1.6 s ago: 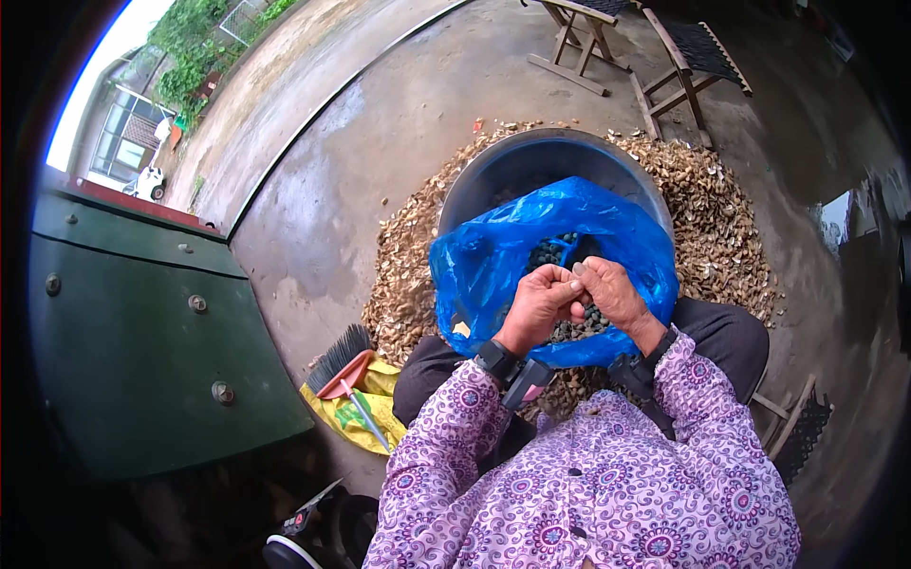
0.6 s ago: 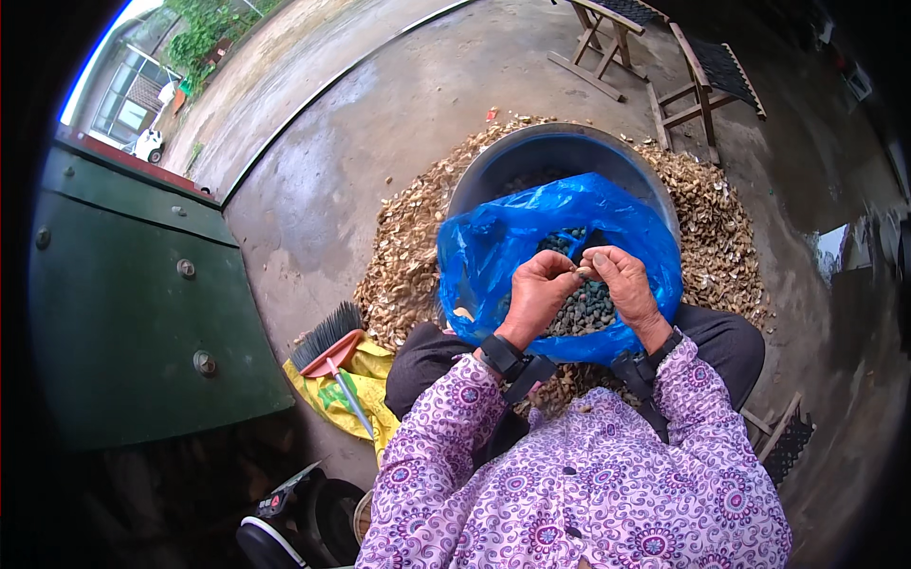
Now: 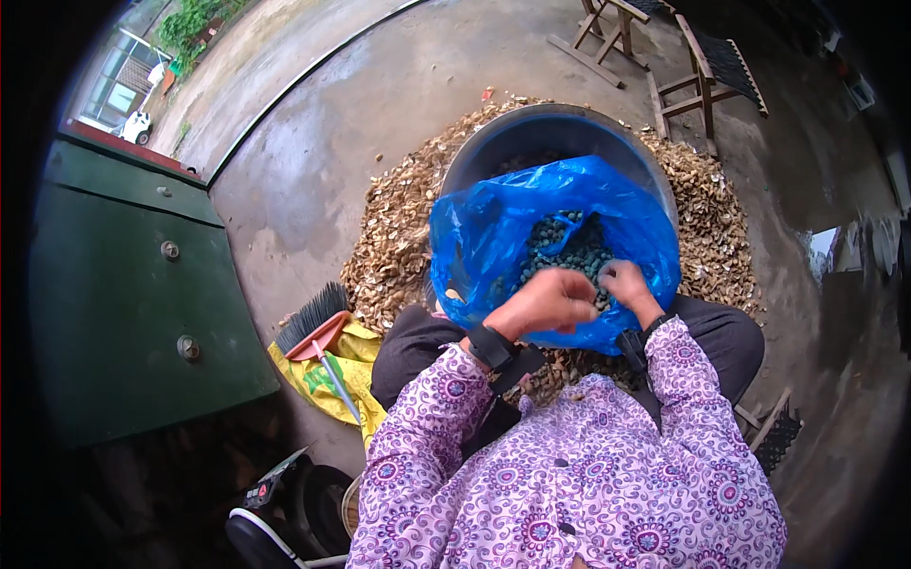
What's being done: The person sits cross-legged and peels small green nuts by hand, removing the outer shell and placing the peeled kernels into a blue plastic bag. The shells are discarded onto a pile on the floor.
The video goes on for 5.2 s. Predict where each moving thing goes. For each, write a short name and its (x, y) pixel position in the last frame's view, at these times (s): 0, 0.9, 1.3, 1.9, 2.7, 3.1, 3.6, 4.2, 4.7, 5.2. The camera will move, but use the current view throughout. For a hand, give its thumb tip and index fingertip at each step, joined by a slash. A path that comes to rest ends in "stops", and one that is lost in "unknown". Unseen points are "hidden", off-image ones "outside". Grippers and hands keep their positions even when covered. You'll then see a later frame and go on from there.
peanut pod: hidden hidden hidden (596, 280) (587, 269) (587, 272) (588, 267) (589, 261) (592, 269) hidden
left hand: (594, 312)/(591, 301) (590, 285)/(587, 286) (591, 285)/(588, 285) (588, 277)/(582, 265) (590, 266)/(585, 269) (591, 278)/(588, 279) (596, 284)/(593, 280) (594, 264)/(594, 258) (594, 273)/(593, 269) (584, 537)/(606, 538)
right hand: (601, 275)/(601, 274) (588, 321)/(590, 309) (591, 313)/(595, 309) (599, 268)/(591, 272) (595, 269)/(590, 270) (595, 270)/(592, 271) (587, 305)/(562, 253) (623, 245)/(575, 254) (613, 249)/(601, 261) (625, 250)/(609, 267)

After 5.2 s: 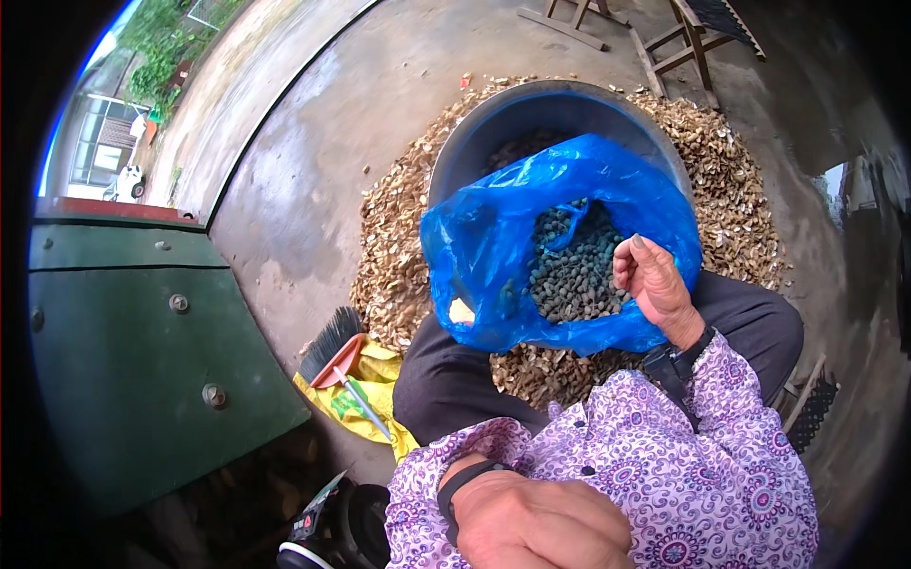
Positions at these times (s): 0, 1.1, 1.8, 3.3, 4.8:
peanut pod: hidden (596, 276) (609, 271) (598, 266) (621, 260)
left hand: outside (594, 281)/(591, 273) (615, 272)/(607, 272) (601, 268)/(594, 269) (620, 260)/(612, 256)
right hand: (638, 236)/(622, 257) (628, 267)/(608, 275) (611, 262)/(623, 277) (607, 271)/(607, 271) (623, 238)/(614, 248)

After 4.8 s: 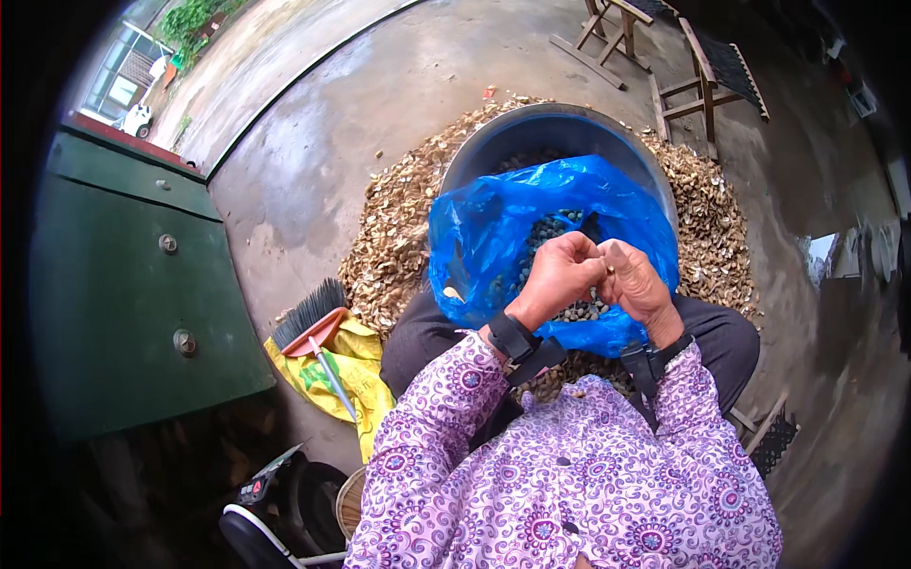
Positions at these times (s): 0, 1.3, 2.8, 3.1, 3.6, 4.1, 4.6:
peanut pod: hidden (599, 269) hidden hidden (590, 263) (587, 254) (597, 261)
left hand: (607, 264)/(600, 261) (585, 252)/(585, 256) (603, 267)/(597, 271) (605, 272)/(599, 276) (588, 263)/(588, 267) (584, 253)/(583, 254) (586, 255)/(590, 258)
right hand: (612, 247)/(603, 256) (597, 273)/(600, 267) (606, 256)/(614, 268) (610, 258)/(619, 272) (603, 251)/(601, 267) (611, 245)/(611, 259) (607, 249)/(599, 250)

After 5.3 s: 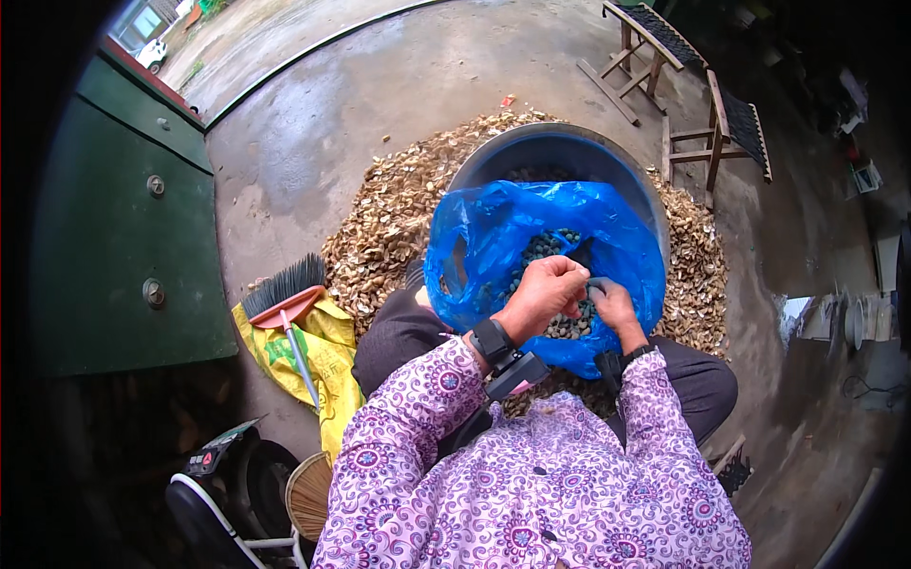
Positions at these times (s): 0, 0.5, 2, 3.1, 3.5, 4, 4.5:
left hand: (587, 273)/(588, 277) (577, 283)/(576, 292) (595, 273)/(589, 281) (589, 286)/(584, 292) (585, 299)/(581, 303) (585, 290)/(587, 292) (594, 295)/(594, 301)
right hand: (592, 289)/(592, 282) (579, 297)/(583, 292) (604, 262)/(602, 283) (591, 273)/(600, 289) (589, 284)/(601, 302) (605, 267)/(591, 281) (603, 278)/(577, 286)

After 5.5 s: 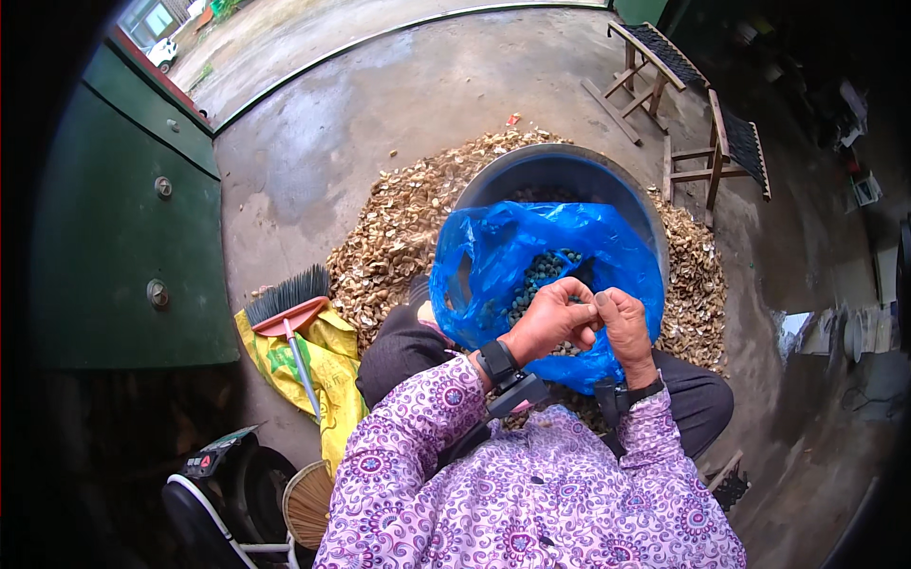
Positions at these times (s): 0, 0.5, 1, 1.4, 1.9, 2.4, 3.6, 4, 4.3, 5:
left hand: (598, 305)/(593, 306) (585, 294)/(582, 299) (606, 308)/(600, 305) (593, 296)/(588, 298) (587, 300)/(585, 300) (587, 315)/(574, 326) (596, 332)/(594, 333) (604, 321)/(605, 318) (601, 318)/(595, 314) (590, 301)/(588, 305)
right hand: (600, 296)/(594, 313) (624, 284)/(613, 306) (610, 293)/(602, 306) (630, 291)/(625, 288) (569, 347)/(573, 340) (587, 330)/(585, 317) (606, 344)/(564, 286) (629, 302)/(575, 291) (610, 298)/(589, 308) (610, 295)/(599, 314)

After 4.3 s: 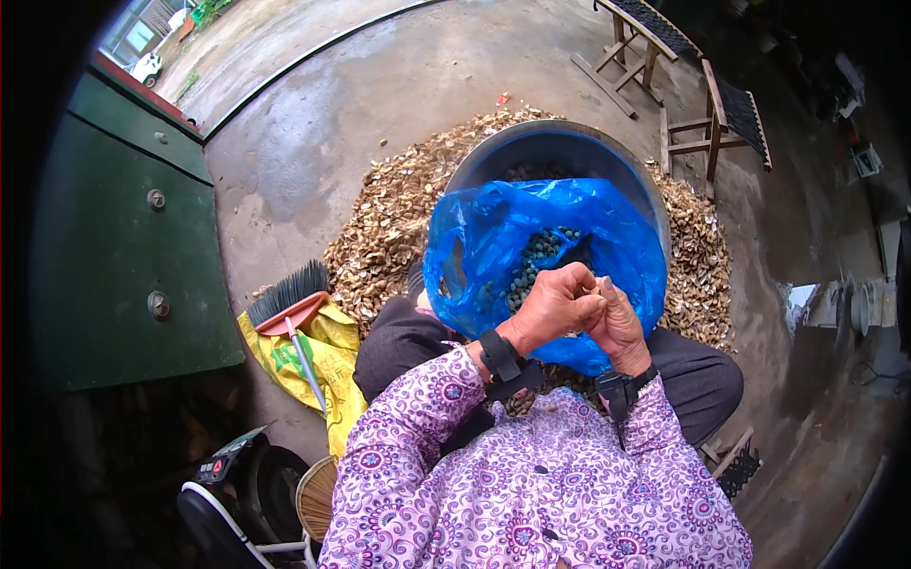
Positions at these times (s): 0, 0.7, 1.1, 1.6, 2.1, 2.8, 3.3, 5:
left hand: (602, 297)/(595, 292) (590, 280)/(588, 284) (594, 284)/(586, 282) (599, 290)/(589, 279) (596, 296)/(589, 289) (598, 297)/(590, 286) (598, 291)/(597, 293) (596, 288)/(594, 286)
right hand: (610, 275)/(589, 287) (610, 272)/(599, 293) (619, 268)/(608, 278) (703, 263)/(681, 251) (591, 328)/(596, 320) (604, 289)/(594, 291) (620, 294)/(594, 261) (608, 280)/(600, 295)

